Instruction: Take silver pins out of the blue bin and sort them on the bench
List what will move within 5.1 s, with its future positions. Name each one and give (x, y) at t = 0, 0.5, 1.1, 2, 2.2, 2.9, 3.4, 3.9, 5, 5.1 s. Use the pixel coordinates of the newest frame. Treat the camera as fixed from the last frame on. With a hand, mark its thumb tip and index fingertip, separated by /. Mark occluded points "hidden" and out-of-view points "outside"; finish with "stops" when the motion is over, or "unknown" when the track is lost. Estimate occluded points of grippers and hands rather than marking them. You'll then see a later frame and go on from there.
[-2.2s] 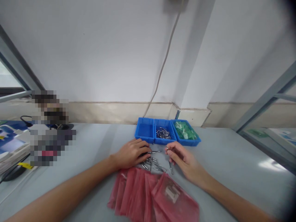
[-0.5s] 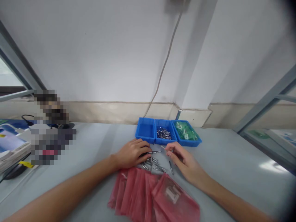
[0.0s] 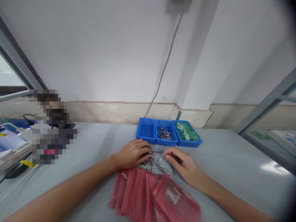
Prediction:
right hand: (166, 154)/(165, 158) (165, 158)/(162, 159) (165, 159)/(162, 161) (164, 161)/(161, 164) stops

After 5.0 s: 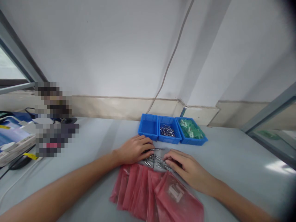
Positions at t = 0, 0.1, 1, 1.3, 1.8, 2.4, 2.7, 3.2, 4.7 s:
silver pin: (164, 162) (164, 162) (163, 159) (163, 157) (167, 156) (168, 157) (168, 157) (168, 157) (164, 159)
right hand: (167, 159)/(164, 162) (167, 160)/(164, 163) (168, 158)/(163, 160) (170, 156)/(162, 156) (171, 154)/(168, 158) (170, 156)/(170, 160) (169, 155)/(170, 160) (169, 156)/(170, 160) (168, 159)/(167, 163)

